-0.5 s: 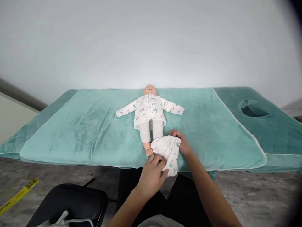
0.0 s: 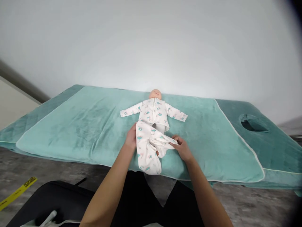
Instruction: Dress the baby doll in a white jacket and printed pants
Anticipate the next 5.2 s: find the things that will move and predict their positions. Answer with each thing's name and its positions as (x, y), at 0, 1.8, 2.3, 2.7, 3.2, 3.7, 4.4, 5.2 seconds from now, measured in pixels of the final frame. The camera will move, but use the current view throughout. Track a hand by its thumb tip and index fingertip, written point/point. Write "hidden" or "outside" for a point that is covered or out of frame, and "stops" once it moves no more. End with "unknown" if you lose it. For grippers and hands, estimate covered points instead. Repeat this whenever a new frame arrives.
white printed baby pants: (151, 145) (150, 143) (144, 143) (144, 142) (144, 148) (147, 146) stops
right hand: (171, 144)/(175, 144) (171, 131)/(170, 131) (145, 126)/(153, 131) (147, 124)/(148, 126) (146, 144)/(146, 140) (144, 138)/(145, 133) (149, 130)/(149, 128) (145, 129)/(145, 128)

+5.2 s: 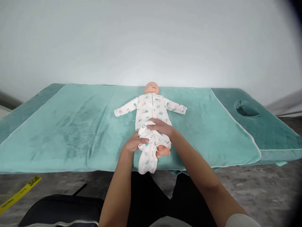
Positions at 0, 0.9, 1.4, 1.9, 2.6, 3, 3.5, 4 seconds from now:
white printed baby pants: (152, 144) (148, 146) (151, 144) (152, 146) (158, 159) (157, 155) (153, 150) (154, 146)
left hand: (148, 140)/(149, 132) (144, 134)/(145, 131) (147, 144)/(151, 135) unknown
right hand: (147, 127)/(146, 126) (147, 142)/(141, 134) (149, 131)/(146, 128) (148, 140)/(146, 138) (155, 148)/(156, 147) (155, 146)/(157, 144) (153, 141)/(154, 139) (153, 132)/(151, 129)

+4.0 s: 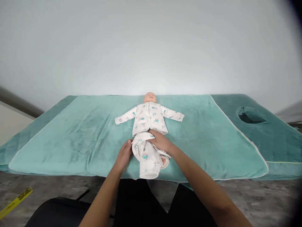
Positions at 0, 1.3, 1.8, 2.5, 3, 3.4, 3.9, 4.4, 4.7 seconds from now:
white printed baby pants: (149, 153) (148, 147) (147, 150) (147, 150) (146, 156) (147, 150) (149, 139) stops
left hand: (136, 144)/(137, 142) (137, 137)/(134, 135) (144, 128)/(141, 119) (130, 129)/(132, 128) (137, 141)/(139, 136) (134, 132)/(134, 133) (137, 118)/(136, 119) (139, 110)/(138, 111) (139, 111)/(138, 114)
right hand: (147, 139)/(146, 137) (154, 133)/(151, 130) (152, 126)/(152, 121) (167, 129)/(167, 128) (151, 147)/(154, 145) (156, 133)/(155, 134) (159, 114)/(160, 115) (158, 111)/(159, 112) (157, 109)/(158, 110)

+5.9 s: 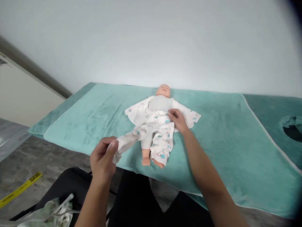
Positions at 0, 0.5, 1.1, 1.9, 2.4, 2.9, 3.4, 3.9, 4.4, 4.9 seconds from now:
white printed baby pants: (158, 131) (155, 139) (150, 138) (147, 147) (150, 148) (148, 148) (148, 148) (147, 143) (150, 143) (150, 146)
left hand: (117, 144)/(116, 145) (131, 185)/(128, 191) (112, 180)/(112, 184) (125, 182)/(127, 184) (138, 138)/(137, 143) (136, 153)/(139, 152) (136, 153)/(138, 148) (134, 135)/(133, 133) (136, 138)/(137, 135) (144, 126)/(144, 124)
right hand: (169, 114)/(169, 112) (167, 116)/(169, 112) (144, 165)/(138, 164) (140, 161)/(138, 157) (141, 164)/(140, 161) (143, 162)/(144, 154) (145, 159)/(149, 148) (144, 151)/(143, 152) (144, 144)/(148, 151) (161, 136)/(161, 134)

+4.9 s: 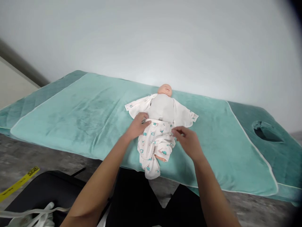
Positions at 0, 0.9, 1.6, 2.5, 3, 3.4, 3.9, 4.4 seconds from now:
white printed baby pants: (156, 142) (158, 129) stops
left hand: (151, 122)/(150, 120) (153, 100)/(151, 101) (152, 107)/(151, 108) (149, 109)/(148, 107) (151, 107)/(150, 104) (151, 101)/(152, 101) (151, 100)/(151, 100) (153, 108)/(155, 105)
right hand: (170, 132)/(169, 130) (171, 107)/(171, 108) (172, 107)/(174, 114) (172, 112)/(176, 113) (173, 114)/(175, 111) (175, 108)/(173, 107) (174, 103)/(173, 106) (171, 112)/(171, 109)

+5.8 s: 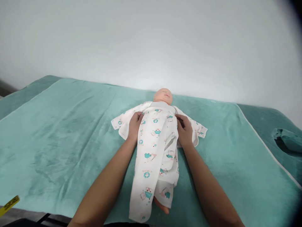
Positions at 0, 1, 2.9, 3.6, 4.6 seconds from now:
white printed baby pants: (156, 153) (156, 152) (156, 154) (157, 161) (159, 163)
left hand: (144, 114)/(145, 115) (146, 124)/(149, 119) (150, 155)/(150, 152) (141, 208)/(134, 183) (126, 195)/(130, 190)
right hand: (178, 121)/(176, 116) (177, 122)/(174, 120) (178, 169)/(173, 167) outside (178, 157)/(173, 150)

